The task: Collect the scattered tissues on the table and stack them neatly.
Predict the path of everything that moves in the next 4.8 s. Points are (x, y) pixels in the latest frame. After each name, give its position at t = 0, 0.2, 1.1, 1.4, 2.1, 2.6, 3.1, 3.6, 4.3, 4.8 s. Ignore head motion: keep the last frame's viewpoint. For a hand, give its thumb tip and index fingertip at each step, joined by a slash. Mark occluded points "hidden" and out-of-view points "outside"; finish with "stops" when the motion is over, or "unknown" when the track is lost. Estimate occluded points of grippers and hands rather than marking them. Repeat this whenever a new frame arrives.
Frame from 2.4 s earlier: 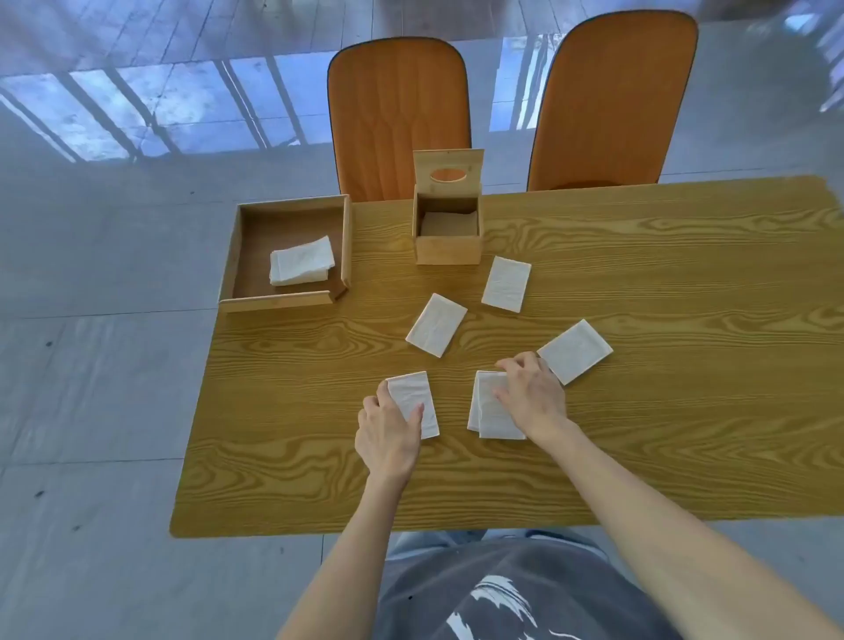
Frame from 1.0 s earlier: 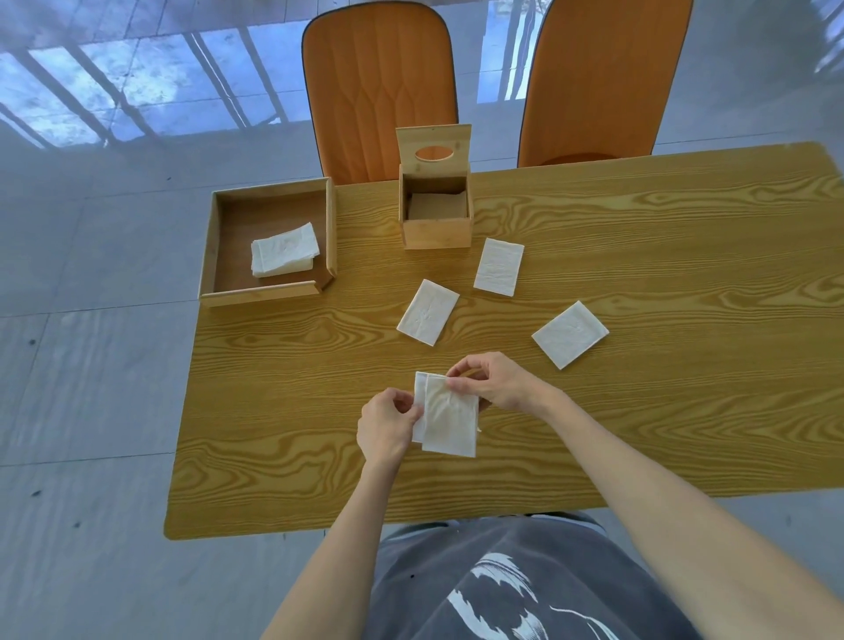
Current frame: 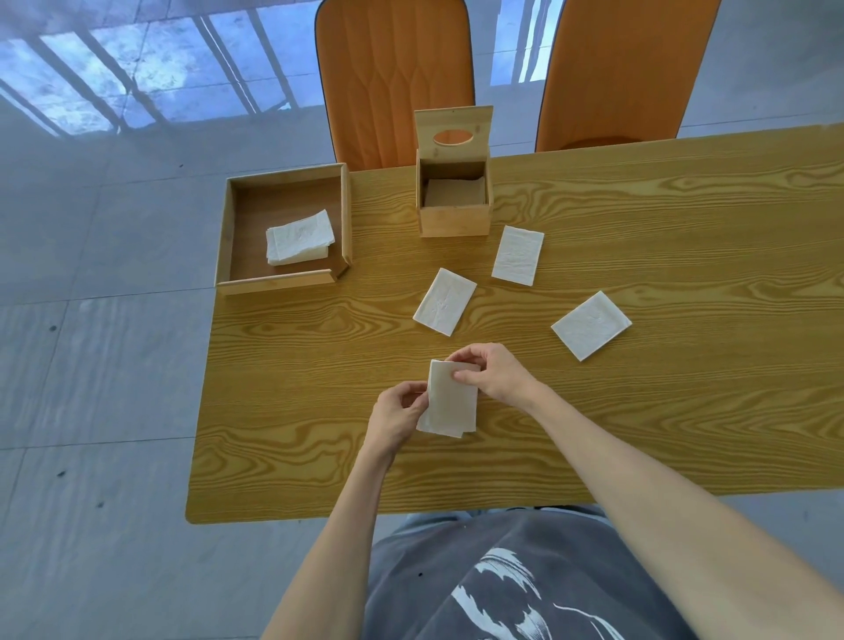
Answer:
white folded tissue stack: (439, 402) (439, 402) (412, 373) (405, 369) (407, 369) (410, 366) (428, 368) (436, 357) (451, 325) (453, 324)
white folded tissue: (454, 396) (452, 396) (415, 371) (409, 367) (410, 368) hidden hidden hidden hidden hidden
white folded tissue: (444, 301) (444, 301) (437, 298) (441, 300) (440, 307) (437, 311) (431, 359) (437, 354) (453, 322) (456, 320)
left hand: (431, 391)/(434, 387) (427, 389)/(430, 387) (405, 369)/(396, 362) (397, 365)/(387, 359) (399, 364)/(390, 359) (400, 361)/(394, 354) (419, 364)/(418, 358) (418, 343)/(425, 348) (445, 327)/(432, 322) (445, 325)/(434, 324)
right hand: (455, 375)/(448, 365) (452, 371)/(451, 363) (445, 299)/(456, 282) (451, 294)/(466, 270) (456, 300)/(456, 284) (446, 295)/(452, 294) (434, 341)/(437, 337) (446, 334)/(454, 319) (516, 254)/(531, 244) (525, 254)/(542, 244)

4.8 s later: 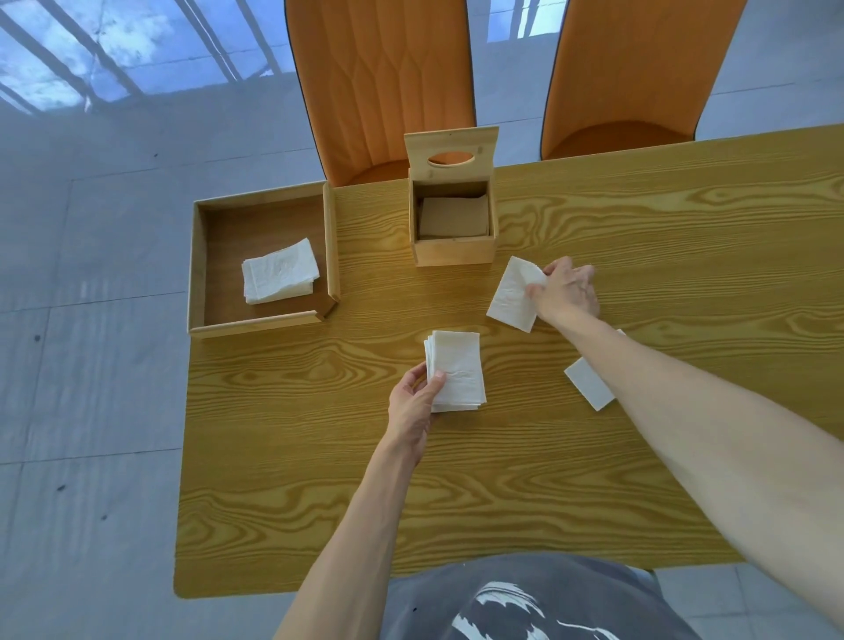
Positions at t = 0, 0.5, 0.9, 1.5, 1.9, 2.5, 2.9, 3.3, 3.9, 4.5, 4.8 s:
white folded tissue stack: (455, 371) (455, 384) (454, 400) (453, 407) (458, 408) (476, 402) (510, 399) (522, 399) (506, 404) (508, 418) (507, 409)
white folded tissue: (458, 368) (459, 383) (457, 399) hidden hidden hidden hidden hidden hidden hidden hidden
white folded tissue: (517, 293) (519, 316) (508, 336) (459, 410) (462, 406) (480, 400) (512, 398) (524, 397) hidden hidden hidden
white folded tissue: (596, 375) (596, 375) (596, 375) (596, 375) (596, 375) (600, 375) (608, 370) (599, 377) (549, 395) (510, 417) (510, 408)
left hand: (446, 376)/(433, 368) (447, 390)/(435, 379) (445, 407)/(435, 395) (433, 402)/(437, 398) (453, 411)/(441, 399) (472, 404)/(459, 391) (504, 402)/(491, 390) (517, 401)/(501, 389) (502, 402)/(492, 392) (503, 411)/(493, 405) (504, 412)/(490, 398)
right hand: (534, 287)/(553, 274) (540, 310)/(541, 310) (532, 324)/(536, 316) (471, 387)/(473, 366) (471, 386)/(472, 363) (598, 357)/(604, 342) (625, 363)/(652, 347) (630, 364)/(632, 359) (559, 356)/(556, 353) (521, 379)/(521, 380) (523, 382)/(543, 359)

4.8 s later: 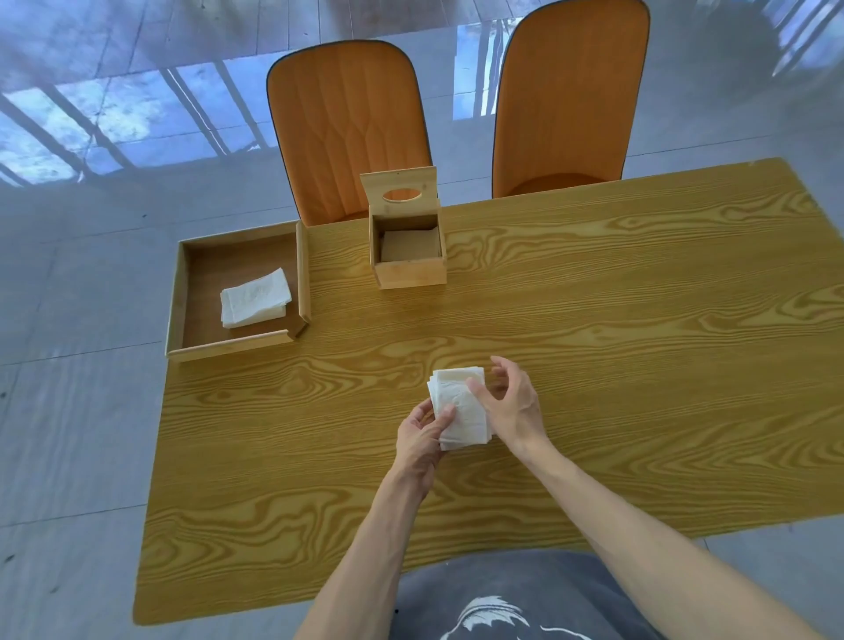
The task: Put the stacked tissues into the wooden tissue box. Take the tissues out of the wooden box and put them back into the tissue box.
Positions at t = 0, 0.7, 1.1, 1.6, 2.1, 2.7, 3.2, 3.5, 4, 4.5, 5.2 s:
white folded tissue stack: (460, 406) (436, 398) (447, 402) (441, 392) (435, 354) (402, 239) stops
left hand: (457, 408)/(447, 400) (427, 417)/(416, 395) (434, 417)/(429, 398) (426, 407)/(422, 392) (416, 358)/(412, 349) (380, 247)/(376, 228) (381, 216)/(383, 228) (381, 215)/(377, 230) (387, 220)/(376, 237) (368, 222)/(359, 223) (227, 277)/(220, 282)
right hand: (471, 378)/(490, 360) (455, 394)/(447, 386) (468, 410)/(462, 394) (465, 399)/(458, 381) (460, 358)/(456, 345) (428, 237)/(422, 222) (430, 229)/(436, 228) (429, 216)/(437, 222) (423, 215)/(434, 221) (437, 220)/(450, 213) (312, 256)/(311, 248)

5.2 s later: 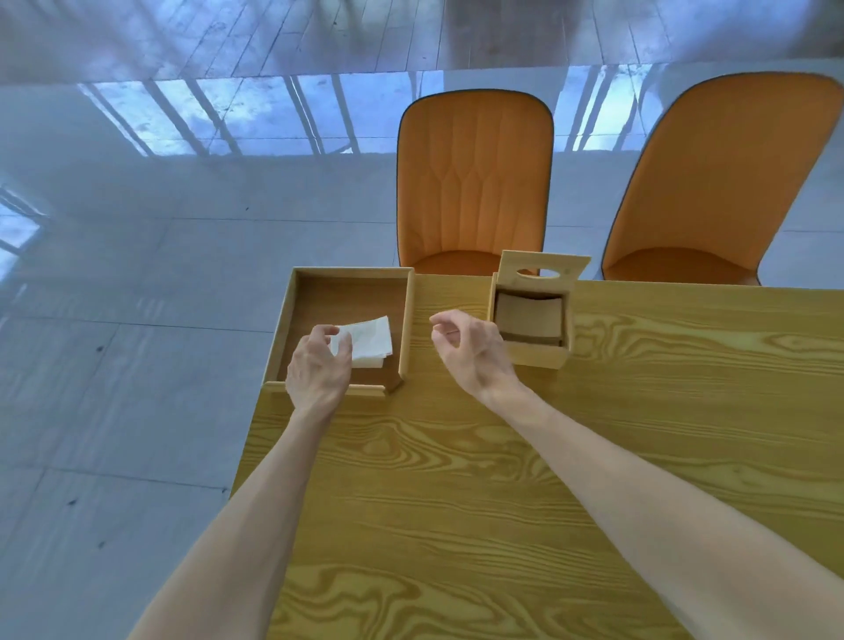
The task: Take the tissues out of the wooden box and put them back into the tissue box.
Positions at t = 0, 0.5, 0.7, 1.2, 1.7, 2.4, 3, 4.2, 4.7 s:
pile of white tissues: (360, 342) (353, 341) (354, 341) (354, 346) (357, 339) (416, 357) (508, 337) (534, 316) (534, 316)
left hand: (345, 330)/(334, 328) (333, 336)/(309, 325) (333, 332)/(312, 325) (334, 342)/(316, 335) (346, 342)/(343, 335) (400, 364)/(412, 349) (491, 331)/(482, 320) (498, 291)/(485, 282) (506, 234)/(507, 246)
right hand: (438, 329)/(435, 316) (366, 350)/(391, 312) (362, 352)/(389, 320) (364, 352)/(368, 343) (368, 340)/(374, 335) (428, 383)/(437, 320) (541, 334)/(546, 325) (577, 301)/(593, 289) (606, 230)/(587, 252)

